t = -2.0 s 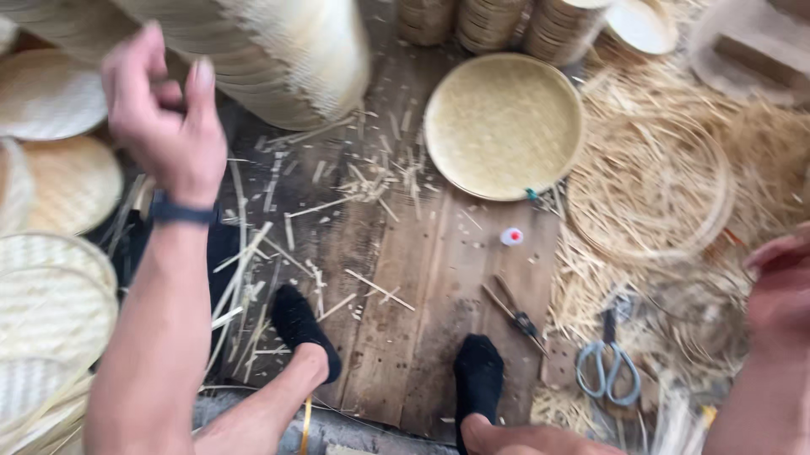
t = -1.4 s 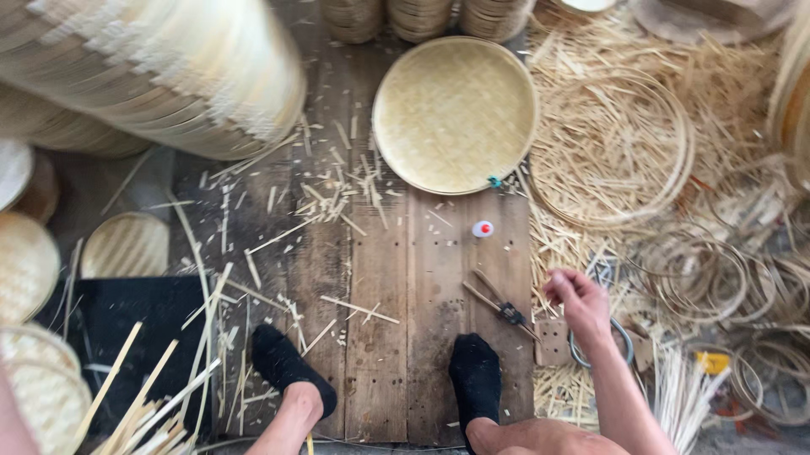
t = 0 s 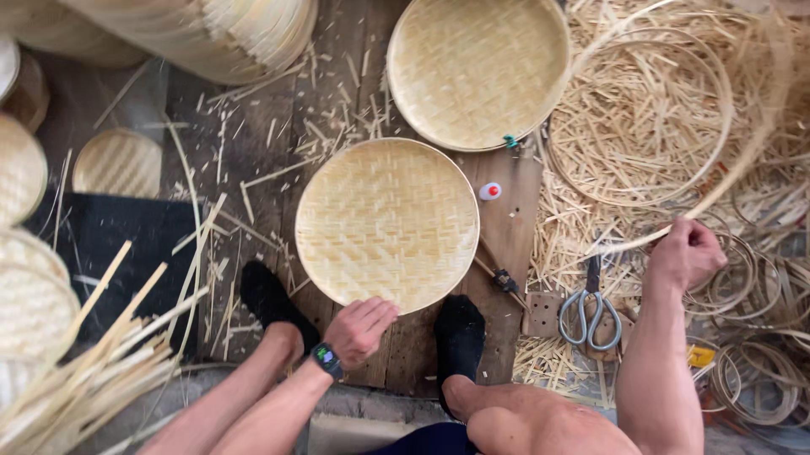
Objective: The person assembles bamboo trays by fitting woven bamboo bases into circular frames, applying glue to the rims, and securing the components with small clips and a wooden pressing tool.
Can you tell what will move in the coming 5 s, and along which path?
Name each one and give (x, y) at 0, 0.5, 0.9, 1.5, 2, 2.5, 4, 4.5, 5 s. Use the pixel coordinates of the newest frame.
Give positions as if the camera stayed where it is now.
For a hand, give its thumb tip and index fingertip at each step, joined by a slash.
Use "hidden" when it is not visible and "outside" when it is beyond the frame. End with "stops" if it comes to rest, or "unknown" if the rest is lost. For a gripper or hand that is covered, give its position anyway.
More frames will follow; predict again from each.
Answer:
round woven bamboo tray: (387, 226) (396, 232) (396, 232) (396, 232) (396, 232) (396, 232) (396, 232) (391, 229) (393, 208)
thin bamboo hoop: (671, 120) (302, 218) (264, 156) (308, 178) (271, 177) (237, 143) (231, 188) (271, 205) (250, 191)
wooden clamp with black binding: (501, 278) (495, 270) (490, 263) (483, 253) (518, 236) (351, 118) (336, 127) stops
left hand: (379, 325)/(393, 307) (299, 238)/(295, 244) (358, 174)/(347, 143) (347, 160)/(351, 152) (351, 165)/(351, 152) (349, 160)/(352, 156) (349, 316)/(341, 293) (353, 320)/(340, 305) (363, 297)/(344, 290)
right hand: (677, 219)/(671, 220) (488, 234)/(491, 228) (471, 226)/(475, 208) (480, 271)/(488, 232) (498, 229)/(515, 203) (386, 75)/(390, 93) (419, 318)/(417, 300) (416, 311)/(420, 301) (427, 291)/(428, 284)

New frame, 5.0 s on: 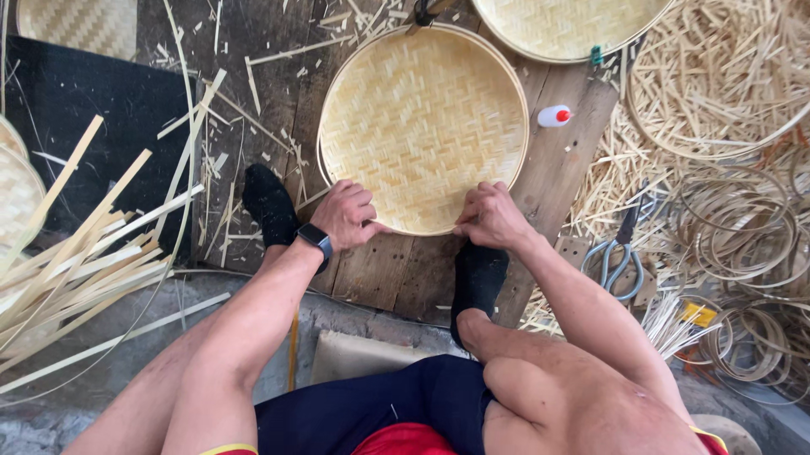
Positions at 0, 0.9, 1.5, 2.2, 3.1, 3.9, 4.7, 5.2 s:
round woven bamboo tray: (423, 129) (410, 126) (416, 121) (409, 122) (414, 163) (416, 169) (405, 145) (400, 146)
thin bamboo hoop: (423, 130) (405, 127) (411, 122) (403, 126) (403, 159) (405, 163) (398, 140) (394, 143)
left hand: (387, 232)/(365, 221) (370, 240)/(356, 224) (387, 229)/(367, 225) (376, 238)/(359, 221) (391, 259)/(378, 248) (395, 256)/(379, 248) (397, 241)/(380, 234) (397, 236)/(383, 230)
right hand: (459, 234)/(461, 227) (480, 214)/(468, 208) (447, 221)/(448, 214) (459, 222)/(455, 221) (405, 71)/(432, 54) (347, 87)/(358, 71) (446, 62)/(458, 62) (464, 82)/(471, 73)

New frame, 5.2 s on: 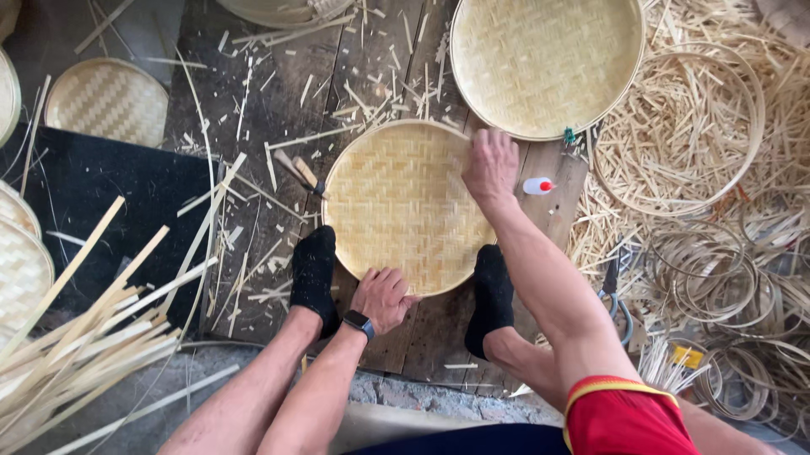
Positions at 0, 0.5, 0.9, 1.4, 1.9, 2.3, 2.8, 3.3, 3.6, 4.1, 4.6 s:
round woven bamboo tray: (411, 207) (410, 202) (419, 192) (414, 188) (413, 175) (413, 168) (412, 169) (413, 176) (418, 176) (408, 172) (410, 171)
thin bamboo hoop: (411, 207) (410, 202) (419, 192) (414, 188) (413, 175) (413, 168) (412, 169) (413, 176) (418, 176) (408, 172) (410, 171)
left hand: (417, 297)/(402, 291) (416, 294)/(402, 291) (420, 297)/(403, 291) (422, 292)/(406, 284) (413, 269)/(407, 271) (411, 268)/(407, 268) (413, 266)/(405, 268) (417, 275)/(409, 271) (396, 274)/(388, 270) (401, 273)/(395, 272) (402, 273)/(396, 271)
right hand: (474, 152)/(481, 145) (471, 200)/(474, 189) (455, 288)/(455, 276) (463, 278)/(455, 272) (441, 269)/(441, 265) (445, 264)/(443, 260) (443, 262)/(443, 257) (442, 278)/(443, 267) (442, 276)/(446, 270) (422, 274)/(422, 270) (413, 277)/(411, 270)

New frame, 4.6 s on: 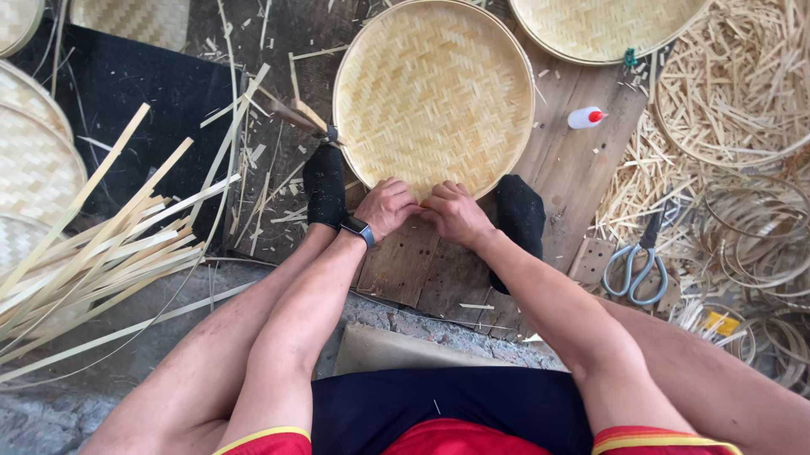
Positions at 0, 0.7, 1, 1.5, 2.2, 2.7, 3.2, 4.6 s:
left hand: (419, 209)/(414, 207) (396, 201)/(402, 198) (382, 194)/(389, 186) (412, 199)/(421, 195) (412, 208)/(419, 199) (416, 195)/(415, 188) (437, 186)/(423, 172) (393, 187)/(385, 193)
right hand: (429, 213)/(428, 206) (429, 200)/(429, 197) (426, 198)/(429, 196) (430, 202)/(436, 195) (462, 203)/(461, 191) (430, 199)/(431, 191) (446, 192)/(459, 176) (425, 214)/(446, 205)

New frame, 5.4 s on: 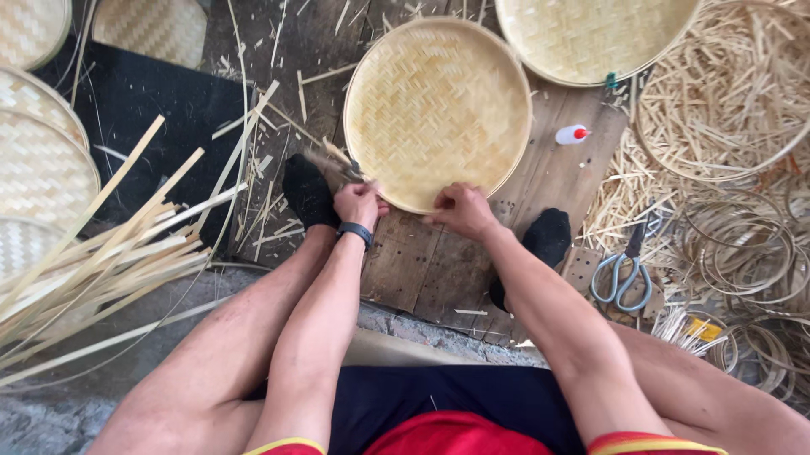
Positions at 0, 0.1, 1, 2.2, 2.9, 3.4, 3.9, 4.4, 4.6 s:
round woven bamboo tray: (438, 115) (428, 112) (423, 105) (415, 114) (409, 108) (408, 102) (408, 101) (403, 87) (396, 88)
thin bamboo hoop: (438, 115) (428, 112) (423, 105) (415, 114) (409, 108) (408, 102) (408, 101) (403, 87) (396, 88)
left hand: (374, 179)/(369, 180) (384, 183)/(375, 178) (419, 205)/(414, 206) (439, 210)/(429, 209) (432, 202)/(426, 202) (435, 201)/(427, 201) (413, 205)/(416, 190) (429, 196)/(427, 183) (427, 190)/(427, 184)
right hand: (431, 213)/(443, 202) (454, 199)/(459, 189) (449, 168)/(458, 171) (445, 163)/(458, 169) (440, 158)/(453, 164) (439, 154)/(453, 161) (453, 184)/(462, 182) (448, 213)/(446, 198) (440, 174)/(450, 198)

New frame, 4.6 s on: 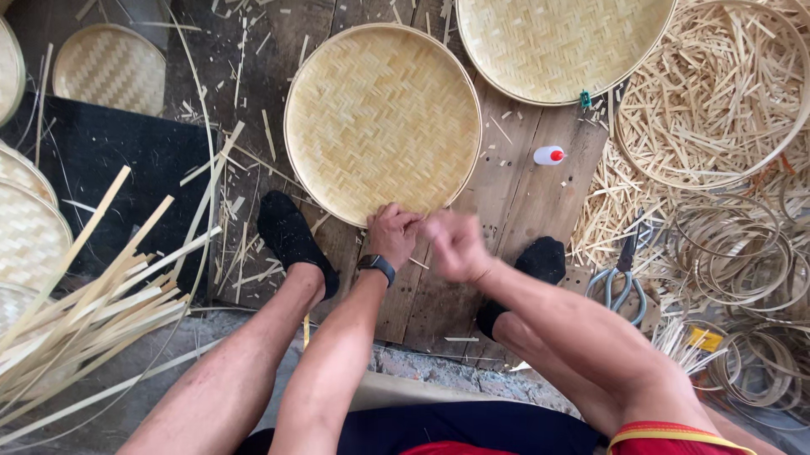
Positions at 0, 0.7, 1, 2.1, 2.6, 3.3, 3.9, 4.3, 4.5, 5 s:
round woven bamboo tray: (382, 126) (392, 121) (392, 122) (394, 133) (393, 157) (375, 211) (421, 187) (405, 150) (391, 119) (394, 136)
thin bamboo hoop: (382, 126) (392, 121) (392, 122) (394, 133) (393, 157) (374, 208) (421, 187) (405, 150) (391, 119) (394, 136)
left hand: (420, 225)/(420, 219) (415, 229)/(404, 225) (414, 232)/(403, 222) (413, 238)/(399, 233) (443, 243)/(434, 233) (438, 194)/(430, 170) (302, 200)/(254, 122) (295, 182)/(304, 169) (319, 173)/(324, 166) (325, 160)/(308, 167)
right hand: (429, 222)/(441, 243) (414, 175)/(430, 185) (417, 172)/(434, 185) (440, 226)/(444, 219) (475, 167)/(498, 158) (449, 196)/(443, 160) (563, 155)/(550, 130) (510, 167)/(520, 148) (484, 149)/(484, 130) (476, 155)/(489, 152)

